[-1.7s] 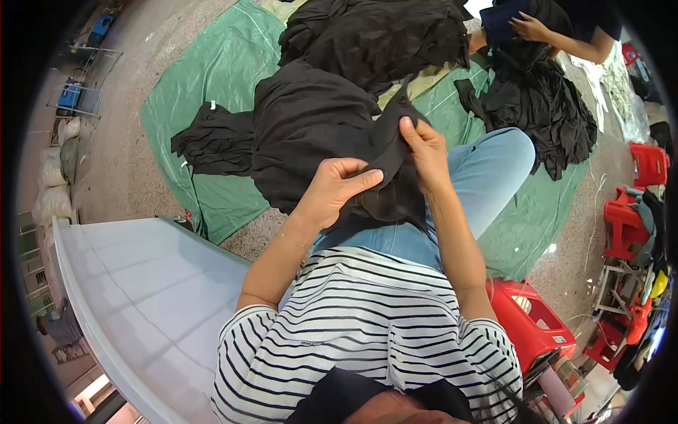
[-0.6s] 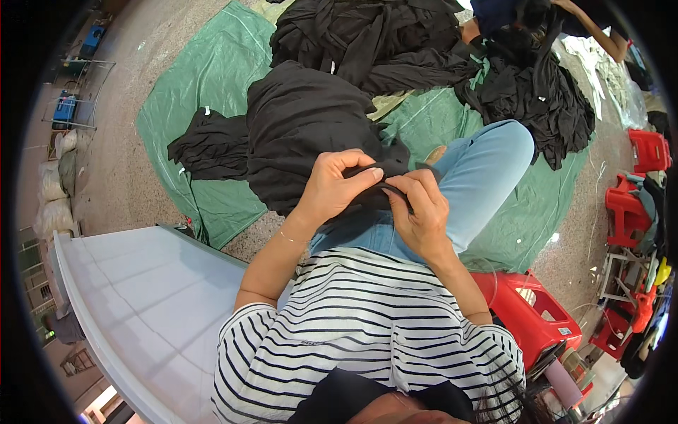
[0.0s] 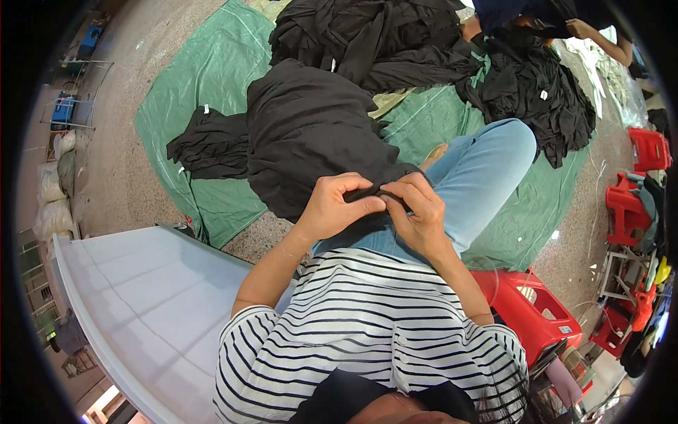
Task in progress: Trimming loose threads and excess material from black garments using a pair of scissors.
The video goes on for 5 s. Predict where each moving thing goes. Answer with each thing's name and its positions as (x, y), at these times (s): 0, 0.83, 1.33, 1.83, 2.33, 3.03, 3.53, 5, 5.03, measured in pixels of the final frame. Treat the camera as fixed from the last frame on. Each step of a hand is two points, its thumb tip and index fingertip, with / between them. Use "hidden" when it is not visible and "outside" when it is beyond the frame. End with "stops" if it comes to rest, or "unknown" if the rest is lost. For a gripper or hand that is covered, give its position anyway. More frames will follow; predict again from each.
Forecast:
left hand: (376, 197)/(372, 194) (375, 199)/(374, 194) (374, 189)/(372, 192) (380, 171)/(380, 186) (374, 175)/(370, 177) (363, 198)/(359, 199) (364, 202)/(364, 203) (360, 199)/(362, 208) (360, 197)/(363, 207)
right hand: (387, 197)/(387, 188) (390, 193)/(392, 188) (380, 194)/(383, 194) (362, 225)/(364, 219) (389, 207)/(393, 199) (375, 208)/(377, 199) (375, 201)/(378, 194) (360, 222)/(366, 213) (355, 226)/(362, 216)

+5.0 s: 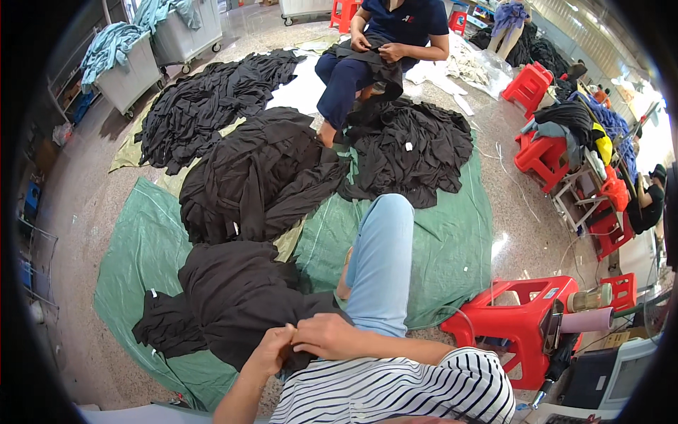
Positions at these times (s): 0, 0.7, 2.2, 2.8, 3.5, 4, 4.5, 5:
black garment: (267, 318) (273, 311) (267, 317) (270, 323) (327, 329) (312, 357) hidden hidden
left hand: (293, 328)/(300, 335) (294, 315)/(292, 315) (300, 332)/(296, 330) (308, 327)/(307, 327) (331, 371)/(302, 311) outside/(285, 420) (185, 182)/(171, 144) (254, 333)/(247, 310)
right hand: (298, 350)/(299, 342) (305, 334)/(308, 324) (309, 335)/(304, 326) (312, 316)/(312, 318) (400, 328)/(385, 322) (447, 246)/(441, 243) (259, 174)/(247, 155) (315, 303)/(309, 292)

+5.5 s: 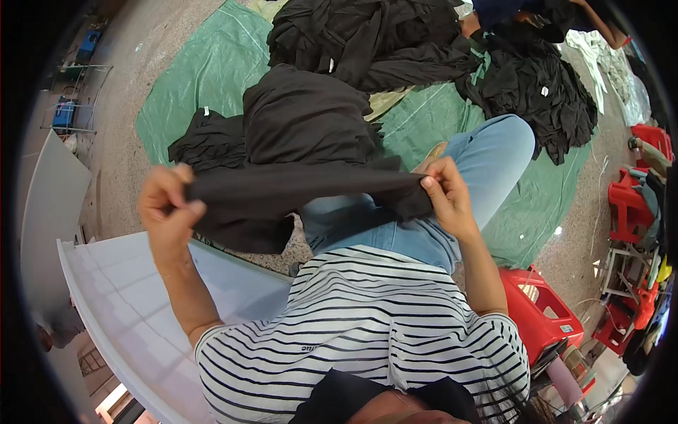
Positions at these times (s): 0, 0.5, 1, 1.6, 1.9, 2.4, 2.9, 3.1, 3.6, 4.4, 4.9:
black garment: (302, 185) (338, 132) (327, 319) (357, 186) (337, 194) (346, 198) (343, 206) (344, 207) (337, 207) (351, 202) (364, 188)
left hand: (206, 206)/(183, 200) (342, 177)/(318, 159) (212, 357)/(204, 336) (368, 147)/(361, 145) (348, 135)/(341, 150) (377, 162)/(366, 163) (375, 189)/(360, 189) (374, 198)/(363, 195) (372, 200)/(361, 200) (380, 176)/(373, 193) (354, 174)/(356, 179)
right hand: (420, 181)/(425, 180) (457, 151)/(467, 151) (498, 206)/(529, 206) (380, 62)/(401, 58) (363, 155)/(373, 142) (385, 188)/(386, 180) (385, 195)/(385, 186) (385, 198)/(385, 189) (384, 193)/(386, 190) (365, 211)/(368, 203) (339, 207)/(348, 202)

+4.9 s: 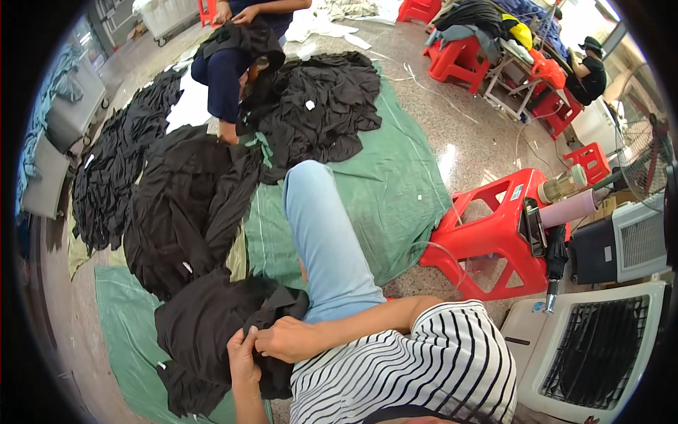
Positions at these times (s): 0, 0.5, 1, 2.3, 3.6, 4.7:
black garment: (267, 331) (263, 328) (263, 338) (265, 343) (269, 359) (271, 356)
left hand: (254, 329)/(259, 330) (240, 318)/(245, 322) (252, 325)/(254, 330) (267, 343)/(266, 343) (259, 317)/(268, 323) (265, 326)/(270, 330)
right hand: (268, 357)/(268, 349) (270, 334)/(261, 326) (273, 330)/(266, 323) (275, 343)/(267, 336) (282, 351)/(273, 349) (277, 328)/(268, 323)

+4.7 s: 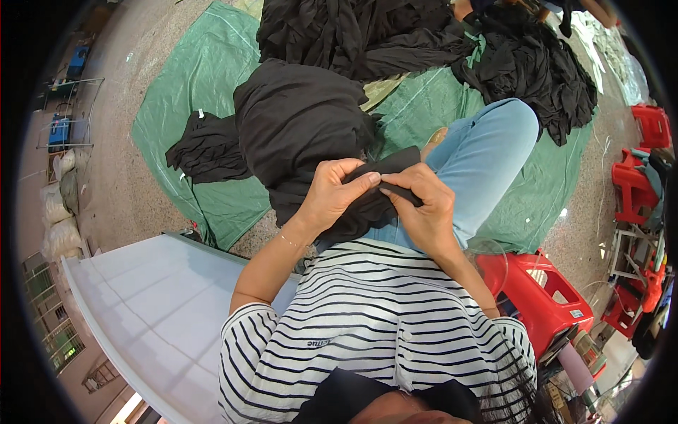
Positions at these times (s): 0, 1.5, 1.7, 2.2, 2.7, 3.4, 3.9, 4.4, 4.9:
black garment: (352, 207) (343, 206) (347, 204) (459, 249) hidden hidden hidden hidden hidden
black garment: hidden hidden hidden (290, 121) (290, 121) (303, 116) (327, 130) (324, 167) (316, 159)
left hand: (378, 177)/(377, 185) (376, 194)/(370, 195) (376, 172)/(370, 189) (336, 278)/(347, 259) unknown
right hand: (388, 191)/(391, 180) (391, 182)/(385, 183) (383, 193)/(381, 164) (607, 222)/(616, 192) unknown

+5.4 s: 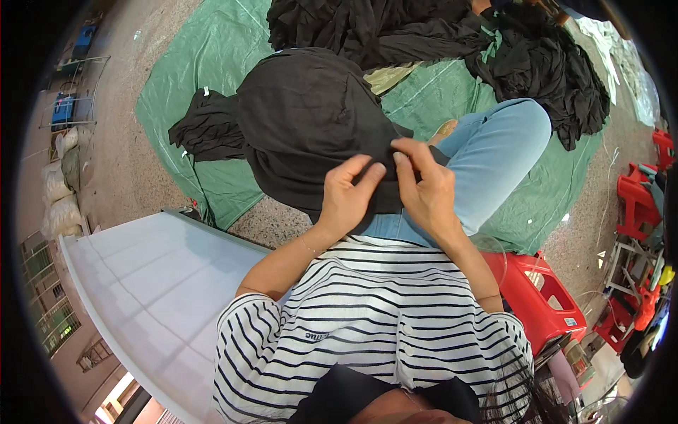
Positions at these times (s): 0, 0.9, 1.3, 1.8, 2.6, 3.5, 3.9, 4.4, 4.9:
left hand: (380, 166)/(379, 166) (368, 177)/(367, 181) (369, 183)/(366, 189) (372, 191)/(366, 187) (369, 188)/(369, 189) (376, 164)/(378, 171) (378, 179)/(374, 187) (378, 188)/(373, 191) (373, 197)/(370, 193)
right hand: (397, 160)/(402, 154) (386, 193)/(384, 183) (385, 198)/(381, 185) (386, 195)/(383, 184) (379, 184)/(378, 182) (375, 211)/(377, 201) (393, 195)/(395, 186) (391, 195)/(389, 185) (387, 193)/(388, 188)

